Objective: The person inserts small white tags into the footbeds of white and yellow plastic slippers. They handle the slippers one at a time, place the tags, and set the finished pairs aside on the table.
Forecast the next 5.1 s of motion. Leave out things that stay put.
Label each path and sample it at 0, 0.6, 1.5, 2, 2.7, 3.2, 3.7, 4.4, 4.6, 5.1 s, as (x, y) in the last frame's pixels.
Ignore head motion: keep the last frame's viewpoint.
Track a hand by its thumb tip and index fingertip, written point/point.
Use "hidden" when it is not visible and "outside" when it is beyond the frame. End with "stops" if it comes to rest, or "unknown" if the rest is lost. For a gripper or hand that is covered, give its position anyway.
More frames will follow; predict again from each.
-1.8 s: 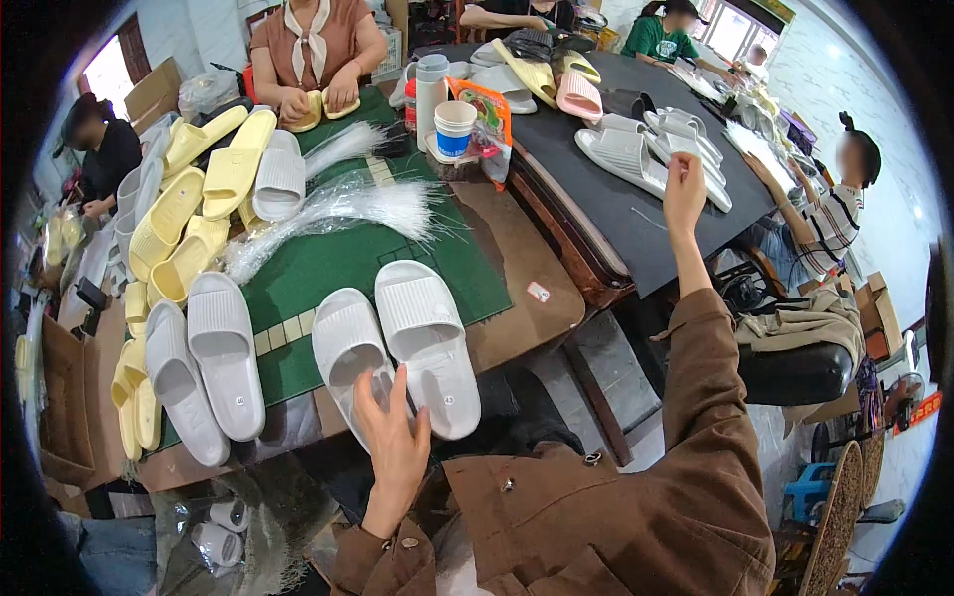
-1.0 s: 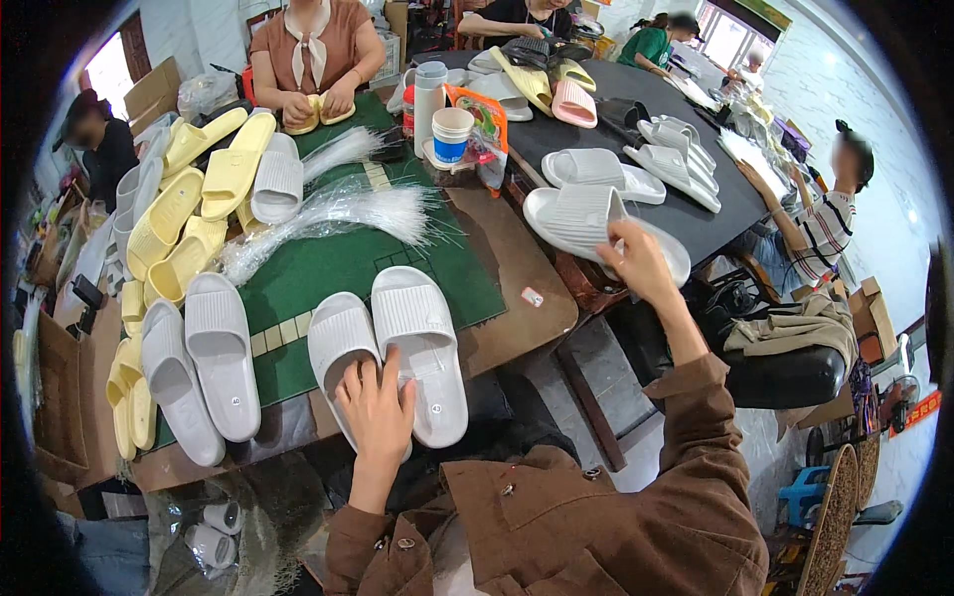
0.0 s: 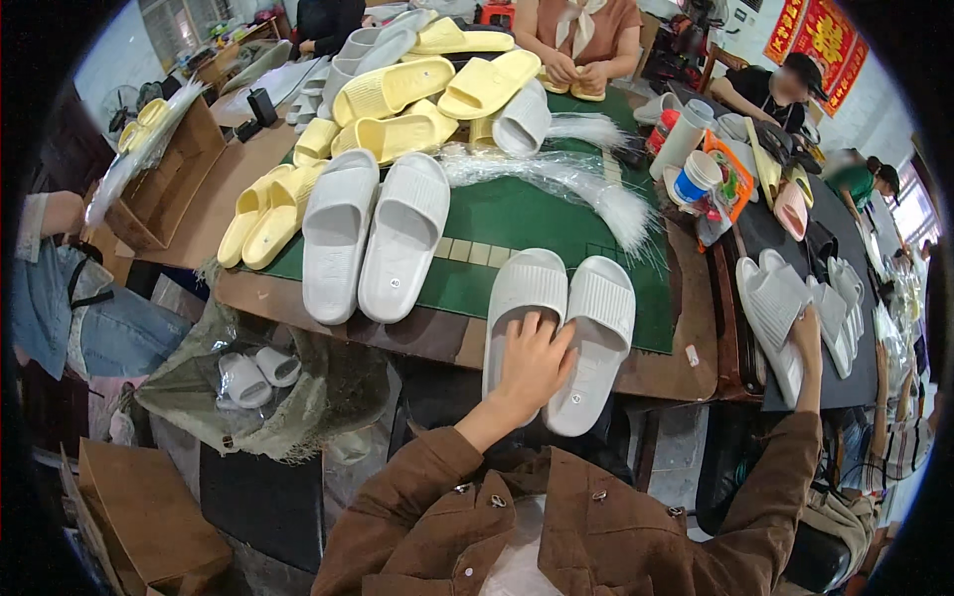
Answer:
white slipper: (522, 320) (402, 245) (246, 256) (253, 256) (253, 256) (277, 357) (273, 351) (167, 167) (234, 114) (259, 170)
white slipper: (592, 343) (506, 261) (290, 214) (312, 172) stops
white slipper: (337, 235) (337, 235) (337, 235) (337, 235) (301, 272) (308, 266) (308, 266) (308, 266) (308, 266) (304, 275)
white slipper: (404, 237) (404, 237) (404, 237) (423, 221) (370, 212) (365, 226) stops
white slipper: (769, 325) (692, 354) (592, 349) (560, 340) (533, 329) (545, 328) (543, 328) (544, 328) (541, 328) (533, 329)
white slipper: (787, 291) (717, 319) (655, 330) (628, 332) (602, 327) (592, 322) (585, 318) (597, 322) stops
left hand: (572, 352)/(574, 322) (450, 288)/(453, 261) (289, 238)/(270, 212) (431, 268)/(455, 233) (385, 255)/(374, 211) (239, 343)/(220, 365) (274, 361)/(262, 366) (169, 186)/(137, 181) (231, 160)/(209, 140) (322, 204)/(325, 181)
right hand: (793, 311)/(795, 310) (716, 348)/(717, 329) (627, 337)/(644, 344) (595, 325)/(615, 336) (563, 314)/(584, 323) (578, 313)/(601, 328) (577, 310)/(601, 325) (575, 313)/(600, 326) (572, 316)/(596, 326) (565, 316)/(588, 329)

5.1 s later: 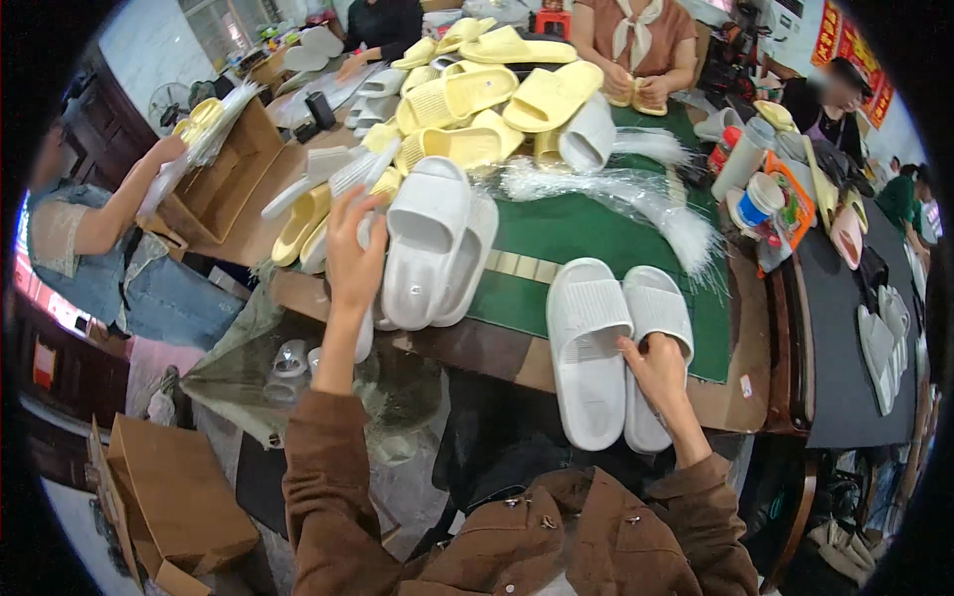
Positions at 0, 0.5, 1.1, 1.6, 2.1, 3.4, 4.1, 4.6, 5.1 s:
white slipper: (657, 352) (648, 355) (667, 356) (667, 356) (667, 356) (661, 353) (664, 354) (667, 371) (667, 371)
thin plastic tag fastener: hidden hidden (668, 455) (546, 351) hidden (633, 341) (651, 330) (663, 322) (631, 267)
left hand: (377, 219)/(379, 196) (613, 340)/(604, 295) (646, 473)/(671, 441) (575, 418)/(592, 411) (588, 403)/(588, 403) (634, 360)/(614, 307) (629, 343)/(615, 313) (632, 334)/(613, 323) (630, 354)/(612, 339)
right hand: (620, 340)/(641, 352) (634, 361)/(644, 341) (736, 436)/(681, 428) (790, 395)/(787, 357) (681, 387)/(669, 364) (653, 331)/(641, 323) (654, 330)/(648, 316) (685, 315)/(672, 307) (635, 260)/(632, 256)

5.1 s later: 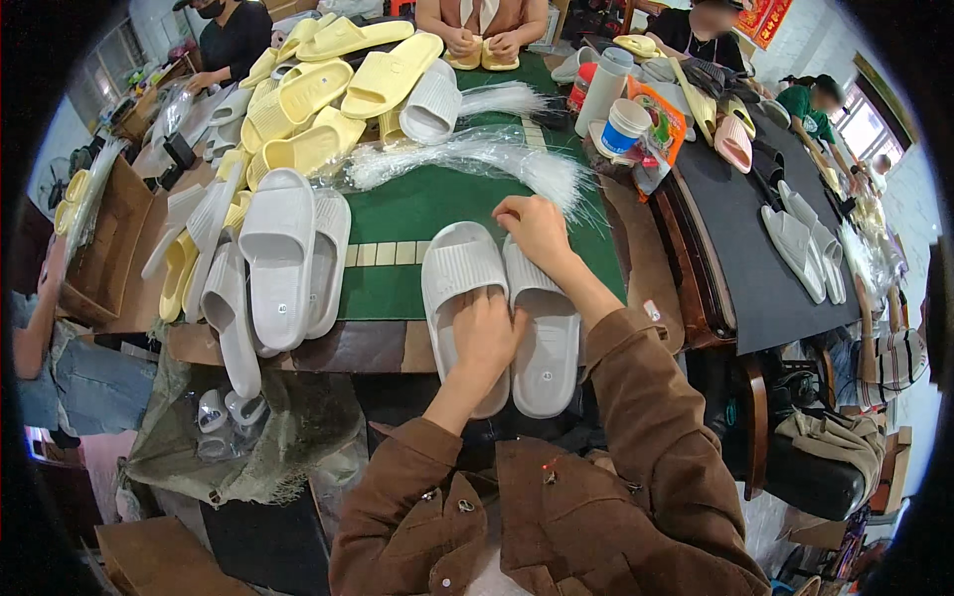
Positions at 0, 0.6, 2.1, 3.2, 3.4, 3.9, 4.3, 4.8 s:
thin plastic tag fastener: (498, 223) (473, 223) (490, 212) (489, 203) (487, 212) (492, 220) stops
left hand: (518, 310)/(496, 300) (521, 309)/(497, 296) (500, 221)/(498, 216) (481, 213)/(485, 215) stops
right hand: (501, 216)/(498, 212) (474, 217)/(475, 210) (500, 209)/(487, 201) (511, 205)/(503, 198) (503, 211)/(494, 204) (497, 219)/(498, 217) stops

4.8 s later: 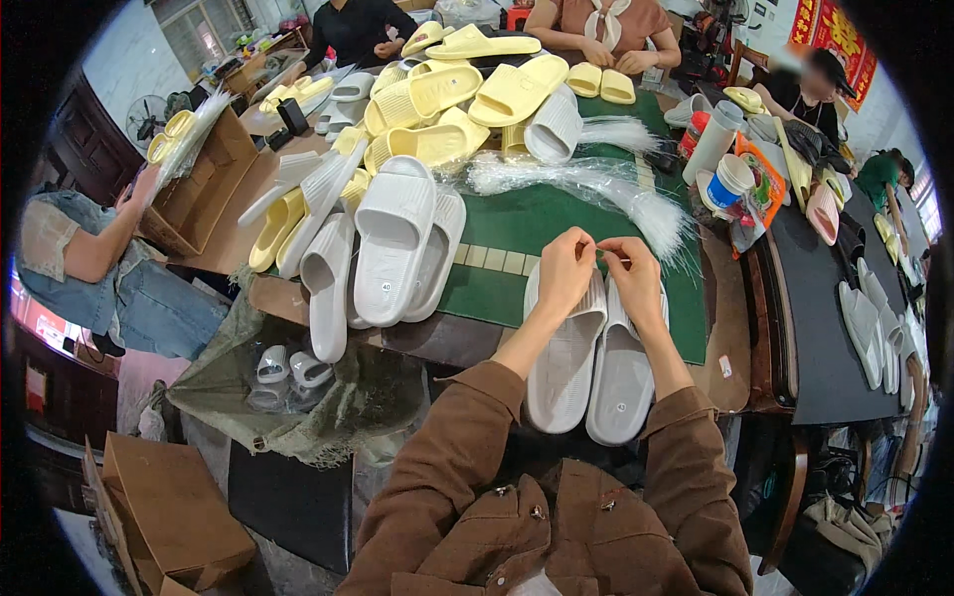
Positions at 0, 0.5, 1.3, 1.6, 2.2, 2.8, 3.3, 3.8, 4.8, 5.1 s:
left hand: (591, 246)/(590, 246) (592, 248)/(588, 246) (591, 246)/(588, 245) (591, 248)/(589, 247) (594, 249)/(592, 245) (590, 245)/(591, 243) (598, 253)/(597, 250) (592, 250)/(590, 247) (587, 249)/(588, 225) (586, 248)/(577, 206)
right hand: (609, 253)/(607, 242) (611, 252)/(608, 246) (607, 255)/(605, 248) (605, 256)/(603, 248) (610, 253)/(606, 240) (620, 253)/(617, 243) (611, 256)/(607, 245) (603, 253)/(604, 245) (718, 235)/(708, 232) (776, 260)/(768, 255)

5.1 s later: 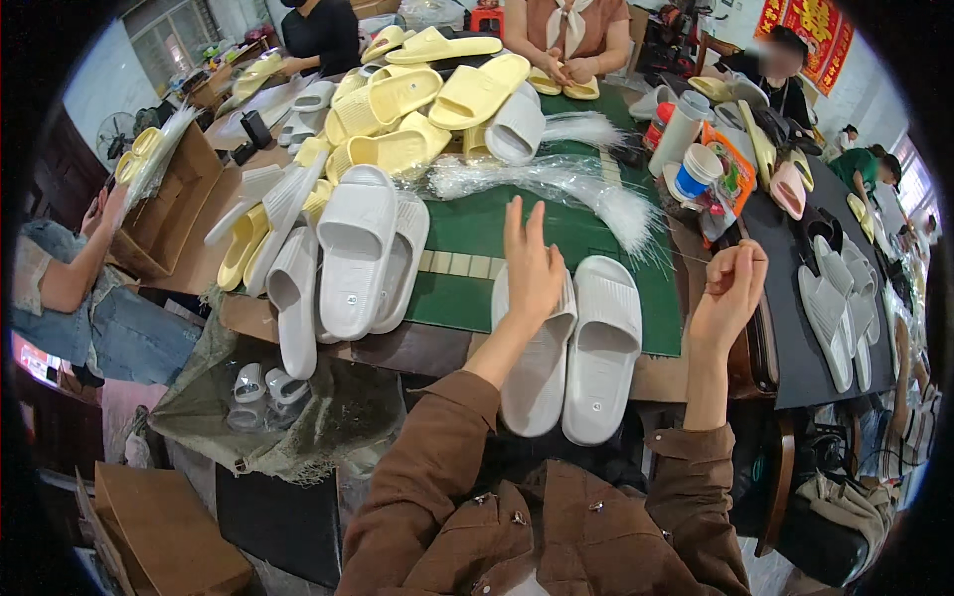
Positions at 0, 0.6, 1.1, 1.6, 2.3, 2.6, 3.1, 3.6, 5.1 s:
white slipper: (534, 347) (534, 347) (534, 347) (534, 347) (527, 336) (528, 337) (497, 329) (465, 332) (290, 186)
white slipper: (602, 349) (602, 349) (602, 349) (602, 349) (602, 349) (601, 349) (567, 354) (530, 369) (331, 233)
white slipper: (824, 325) (824, 325) (819, 318) (805, 319) (790, 318) (785, 333) (684, 364) (606, 329) (596, 332)
white slipper: (838, 283) (838, 283) (838, 283) (830, 292) (808, 274) (809, 299) (733, 324) (658, 321) (657, 319)
left hand: (551, 247)/(540, 205) (546, 249)/(557, 238) (568, 288)/(586, 281) (541, 357)/(560, 346) (570, 369)/(553, 323) (583, 348)/(559, 313) (543, 339)/(532, 313) (520, 344)/(504, 323) (293, 211)/(292, 204)
right hand: (748, 247)/(739, 242) (836, 320)/(832, 317) (816, 321)/(820, 322) (807, 330)/(807, 335) (813, 298)/(815, 293) (807, 317)/(808, 303) (719, 348)/(725, 322) (638, 305)/(650, 315) (634, 309)/(648, 316)

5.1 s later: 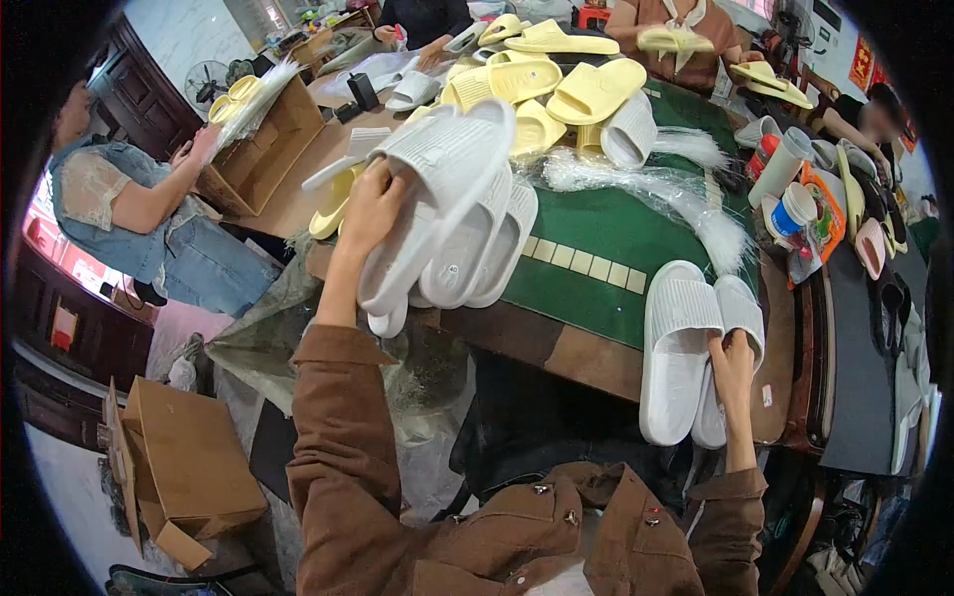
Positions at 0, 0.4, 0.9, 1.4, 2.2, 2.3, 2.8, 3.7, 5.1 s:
white slipper: (405, 149) (391, 168) (398, 165) (394, 161) (370, 163) stops
white slipper: (443, 201) (458, 206) (467, 195) (459, 183) (431, 178) (432, 174) (425, 185) stops
white slipper: (675, 350) (675, 350) (677, 349) (675, 349) (674, 349) (674, 349) (633, 340) (617, 350) (620, 360)
white slipper: (733, 350) (734, 352) (735, 353) (733, 353) (733, 352) (731, 353) (697, 353) (686, 368) (686, 368)
thin plastic tag fastener: hidden hidden hidden hidden hidden hidden hidden (675, 334) (665, 254)
left hand: (406, 173)/(405, 167) (419, 175)/(418, 168) (426, 172)/(425, 166) (416, 160)/(416, 157) (406, 164)/(392, 159) (415, 163)/(402, 145) (607, 288)/(615, 265) (661, 346)/(667, 308) (656, 255)/(652, 257)
right hand: (715, 335)/(725, 346) (714, 335)/(724, 345) (715, 337)/(724, 346) (712, 336)/(723, 345) (712, 337)/(722, 351) (711, 336)/(721, 349) (672, 328)/(683, 337) (704, 345)/(681, 336) (674, 257)/(677, 253)

